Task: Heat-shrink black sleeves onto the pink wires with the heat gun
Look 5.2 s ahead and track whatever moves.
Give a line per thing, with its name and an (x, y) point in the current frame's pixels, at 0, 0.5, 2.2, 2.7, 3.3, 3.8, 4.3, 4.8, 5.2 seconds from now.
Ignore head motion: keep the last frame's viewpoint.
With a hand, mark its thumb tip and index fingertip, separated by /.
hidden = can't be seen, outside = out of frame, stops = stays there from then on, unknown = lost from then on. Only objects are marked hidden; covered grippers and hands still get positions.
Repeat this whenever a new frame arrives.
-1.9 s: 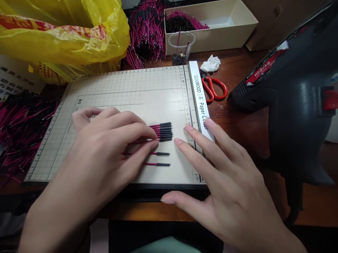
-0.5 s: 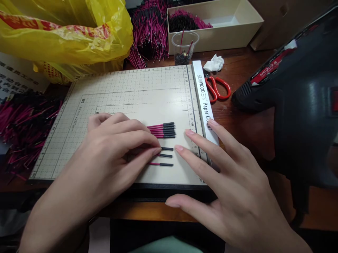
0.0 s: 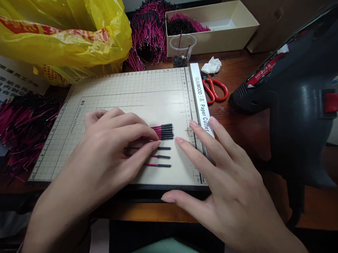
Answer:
pink wire with black sleeve: (158, 139) (161, 138) (141, 145) stops
pink wire with black sleeve: hidden hidden hidden hidden hidden (159, 134) (156, 135) (155, 128) (156, 131)
left hand: (157, 141)/(156, 147) (161, 135)/(161, 143) unknown

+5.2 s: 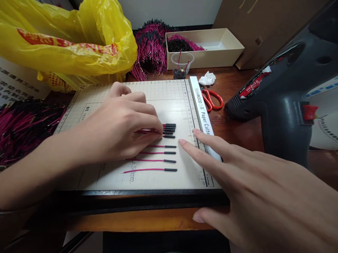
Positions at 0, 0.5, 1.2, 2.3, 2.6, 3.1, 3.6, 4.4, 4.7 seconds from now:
pink wire with black sleeve: (161, 136) (163, 138) (164, 139) (154, 139) stops
pink wire with black sleeve: hidden hidden hidden (166, 133) (167, 133) (166, 135) (158, 133) stops
left hand: (162, 134)/(158, 139) (165, 135)/(162, 140) (166, 137)/(159, 143) (167, 128)/(161, 135) (168, 128)/(161, 134) (167, 129)/(160, 135) (163, 125)/(159, 130) stops
right hand: (191, 192)/(183, 141) (183, 196)/(180, 141) (182, 196)/(181, 141) (173, 185)/(179, 135) (175, 186)/(181, 136) (174, 185)/(181, 133) stops

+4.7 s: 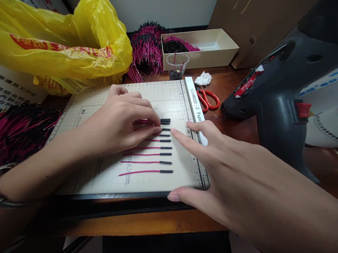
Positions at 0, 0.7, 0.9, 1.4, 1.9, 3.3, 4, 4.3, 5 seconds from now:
pink wire with black sleeve: (161, 129) (156, 129) (156, 129) (156, 129) (156, 129) (161, 125) (162, 124) (162, 124) (156, 124)
left hand: (160, 126)/(157, 132) (159, 119)/(153, 124) (159, 120)/(154, 124) (158, 119)/(155, 124) (159, 120)/(156, 126) (159, 122)/(156, 128) (160, 121)/(157, 128) (161, 122)/(156, 128) (159, 114)/(154, 122)
right hand: (168, 188)/(174, 134) (168, 189)/(176, 128) (167, 186)/(177, 124) (160, 179)/(173, 127) (159, 175)/(172, 126) (193, 152)/(183, 152) (190, 152)/(176, 144) (187, 146)/(174, 122) (178, 143)/(170, 120)

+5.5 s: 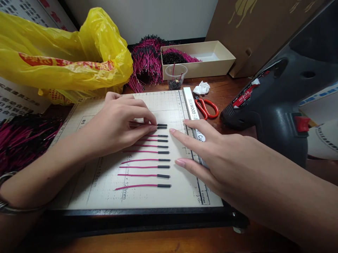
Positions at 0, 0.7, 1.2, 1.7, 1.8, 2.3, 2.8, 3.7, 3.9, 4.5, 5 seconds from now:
right hand: (176, 155)/(168, 130) (175, 155)/(167, 130) (179, 154)/(170, 142) (180, 157)/(170, 143) (177, 155)/(170, 135) (176, 152)/(169, 131) (176, 153)/(172, 130) (174, 153)/(167, 131) (175, 153)/(168, 131) (176, 152)/(168, 130) (171, 151)/(166, 126)

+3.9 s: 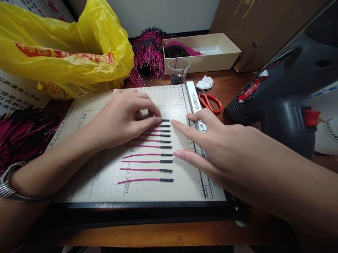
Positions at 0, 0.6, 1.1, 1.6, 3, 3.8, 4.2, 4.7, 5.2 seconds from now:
pink wire with black sleeve: (153, 131) (153, 131) (153, 131) (153, 131) (153, 131) (161, 131) (152, 127) stops
left hand: (162, 118)/(159, 122) (161, 118)/(158, 122) (162, 119)/(157, 124) (162, 118)/(158, 123) (163, 122)/(160, 129) (161, 124)/(157, 129) (153, 108)/(153, 114) (149, 105)/(150, 114) (156, 138)/(155, 145)
right hand: (179, 148)/(170, 126) (179, 147)/(171, 125) (174, 146)/(169, 122) (178, 147)/(171, 124) (184, 154)/(173, 143) (183, 159)/(177, 145) (189, 145)/(178, 120) (257, 142)/(295, 105) (172, 184)/(176, 144)

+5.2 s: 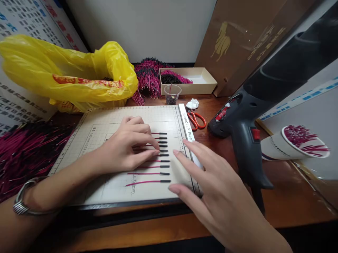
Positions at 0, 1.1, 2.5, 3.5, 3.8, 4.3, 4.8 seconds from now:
pink wire with black sleeve: (157, 155) (161, 155) (152, 149) stops
pink wire with black sleeve: (160, 145) (160, 145) (161, 145) (153, 141) stops
left hand: (157, 147)/(155, 153) (160, 153)/(160, 158) (159, 141)/(158, 144) (160, 128)/(157, 131) (160, 129)/(158, 133) stops
right hand: (171, 180)/(173, 152) (173, 190)/(169, 158) (185, 167)/(174, 145) (170, 157)/(169, 138) (169, 168)/(171, 140) (167, 161)/(169, 138) (162, 160)/(166, 140)

